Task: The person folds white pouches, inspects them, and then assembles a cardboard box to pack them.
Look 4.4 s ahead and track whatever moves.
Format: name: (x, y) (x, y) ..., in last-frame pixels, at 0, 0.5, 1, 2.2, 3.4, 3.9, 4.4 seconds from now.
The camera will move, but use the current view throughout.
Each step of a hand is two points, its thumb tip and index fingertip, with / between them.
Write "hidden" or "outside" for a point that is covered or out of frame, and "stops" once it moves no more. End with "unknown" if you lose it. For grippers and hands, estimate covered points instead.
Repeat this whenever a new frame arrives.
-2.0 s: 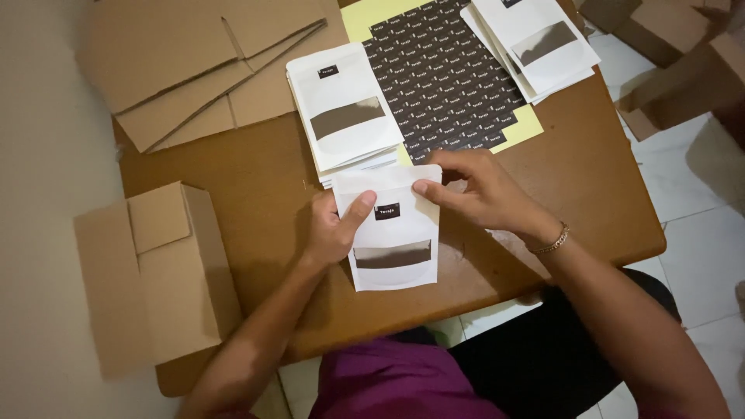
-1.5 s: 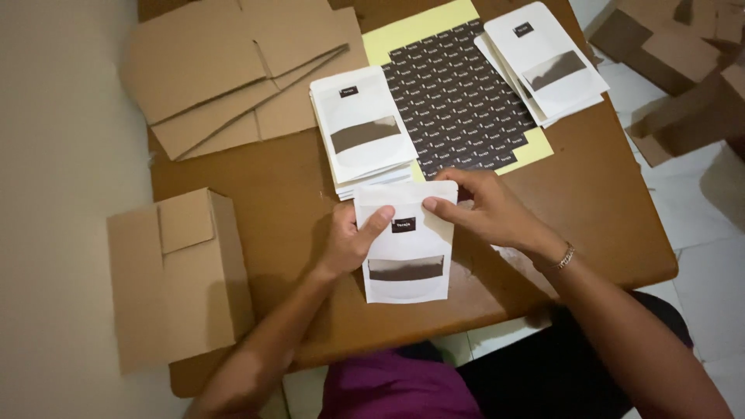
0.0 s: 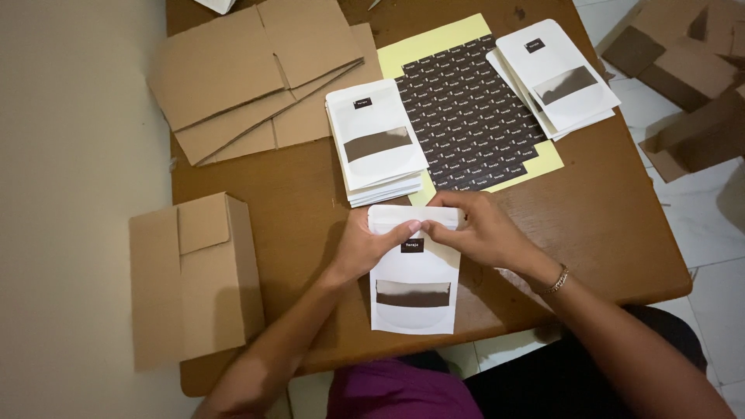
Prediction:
white pouch with black label and window: (413, 269) (409, 270) (428, 268) (437, 262) (433, 276) (422, 259) (415, 245)
left hand: (423, 225)/(420, 213) (420, 227)/(412, 220) (416, 223)/(409, 226) (408, 218)/(395, 229) (413, 222)/(401, 228) (392, 211)/(389, 219) (374, 206)/(367, 204)
right hand: (423, 229)/(426, 226) (422, 231)/(428, 226) (448, 222)/(452, 220) (458, 217)/(475, 208) (448, 233)/(448, 228) (465, 224)/(466, 220) (470, 213)/(464, 188)

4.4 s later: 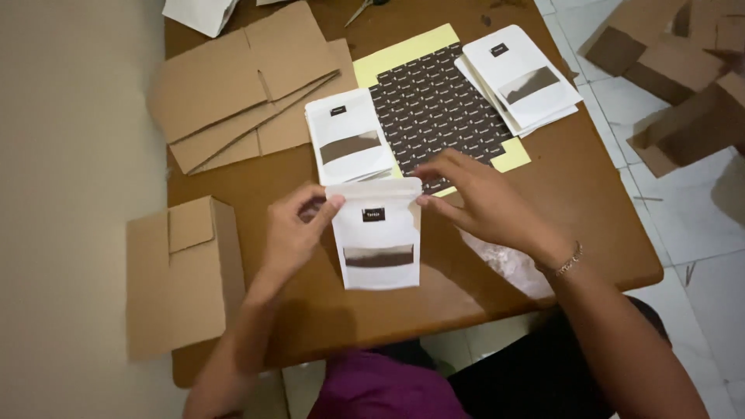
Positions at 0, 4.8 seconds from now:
white pouch with black label and window: (377, 235) (402, 261)
right hand: (423, 203)/(417, 181) (433, 234)/(432, 233)

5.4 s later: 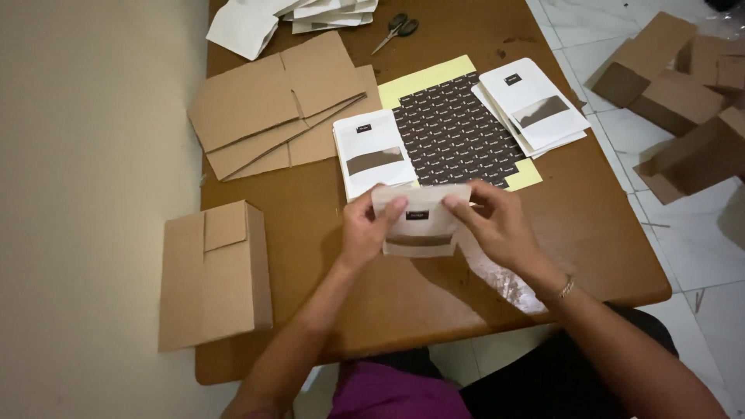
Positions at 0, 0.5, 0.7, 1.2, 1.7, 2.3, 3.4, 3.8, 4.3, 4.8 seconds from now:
white pouch with black label and window: (419, 222) (413, 238) (418, 246) (418, 254) (418, 245) (425, 235) (422, 246) (416, 239) (418, 236) (420, 244)
left hand: (407, 206)/(402, 200) (406, 200)/(393, 209) (408, 211)/(397, 216) (413, 217)/(401, 230) (405, 210)/(389, 224) (392, 204)/(394, 213) (407, 214)/(401, 226) (402, 208)/(394, 216) (388, 204)/(392, 220) (414, 219)/(407, 228)
right hand: (444, 204)/(446, 204) (428, 204)/(436, 200) (430, 214)/(439, 212) (427, 224)/(432, 225) (435, 218)/(445, 219) (452, 204)/(452, 202) (434, 218)/(439, 220) (436, 216)/(446, 220) (443, 213)/(456, 217) (441, 224)/(442, 224)

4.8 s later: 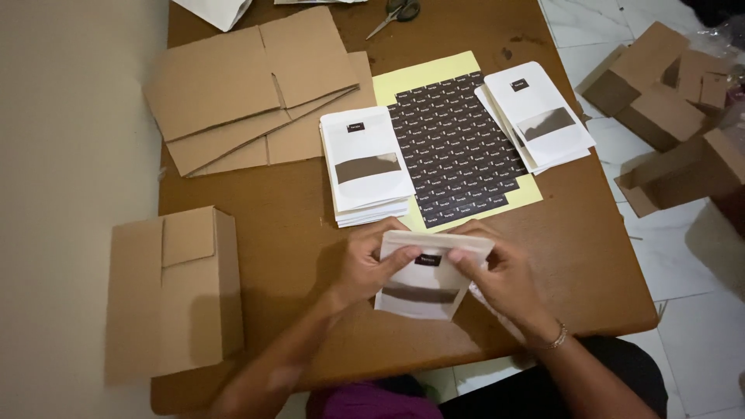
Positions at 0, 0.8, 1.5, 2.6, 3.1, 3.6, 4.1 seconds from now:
white pouch with black label and window: (425, 276) (430, 280) (433, 285) (422, 264) (398, 193) (382, 170) (364, 165)
left hand: (421, 249)/(411, 256) (408, 247)/(412, 256) (425, 253)/(419, 261) (382, 224)/(388, 244) (361, 203)/(340, 173) (371, 200)/(314, 164) (354, 194)/(334, 162)
right hand: (449, 254)/(449, 253) (447, 258)/(468, 261) (435, 259)/(446, 265) (471, 228)/(462, 224) (435, 265)/(431, 237) (441, 253)/(440, 213) (416, 274)/(412, 216)

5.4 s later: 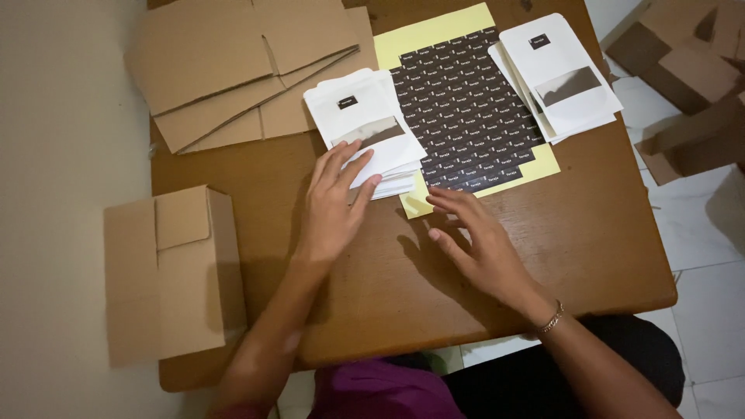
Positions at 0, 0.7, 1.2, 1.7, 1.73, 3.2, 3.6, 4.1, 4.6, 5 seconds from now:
white pouch with black label and window: (560, 73) (560, 73) (560, 73) (562, 74) (563, 73) (424, 122) (371, 167) (449, 208) (451, 223) (446, 221)
left hand: (377, 178)/(373, 155) (369, 177)/(372, 157) (374, 177)/(370, 151) (434, 236)/(446, 219) (438, 239)/(450, 220) (408, 252)/(386, 184) (393, 221)/(381, 188) (434, 245)/(423, 235) (441, 250)/(420, 256) (445, 244)/(412, 259)
right hand: (431, 233)/(426, 196) (433, 232)/(426, 194) (455, 206)/(456, 173) (550, 119)/(600, 77) (551, 121)/(598, 81) (404, 235)/(468, 140) (402, 239)/(458, 155) (451, 249)/(449, 219) (450, 244)/(450, 223) (447, 244)/(453, 217)

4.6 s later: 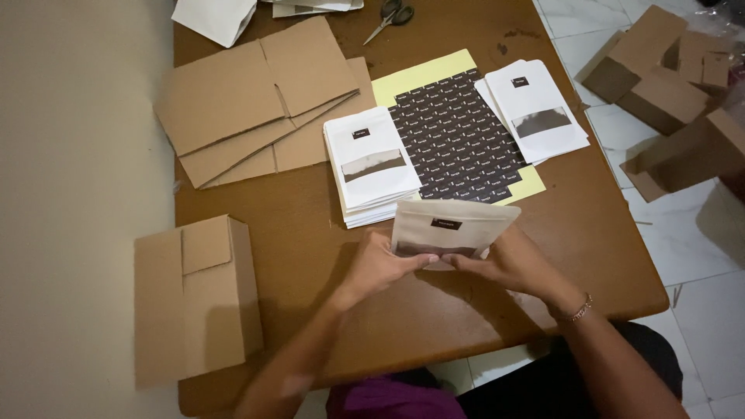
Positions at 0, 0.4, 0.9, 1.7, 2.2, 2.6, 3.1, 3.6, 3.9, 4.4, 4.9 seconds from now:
white pouch with black label and window: (445, 234) (440, 233) (437, 240) (436, 245) (439, 247) (440, 248) (438, 249) (435, 241) (432, 248) (429, 250) (422, 263)
left hand: (439, 262)/(421, 269) (443, 257)/(414, 272) (446, 252)/(411, 270) (437, 257)/(416, 268) (437, 251)/(423, 256) (430, 256)/(429, 243) (431, 256)/(431, 243) (431, 250)/(415, 262) (428, 253)/(404, 269) (423, 248)/(418, 250) (421, 245)/(419, 243)
right hand: (446, 256)/(445, 238) (444, 256)/(448, 233) (447, 255)/(442, 244) (443, 255)/(445, 243) (448, 259)/(447, 240) (448, 259)/(450, 244) (445, 257)/(448, 247) (456, 250)/(457, 250) (456, 256)/(457, 247) (454, 251)/(451, 248) (452, 245)/(444, 242)

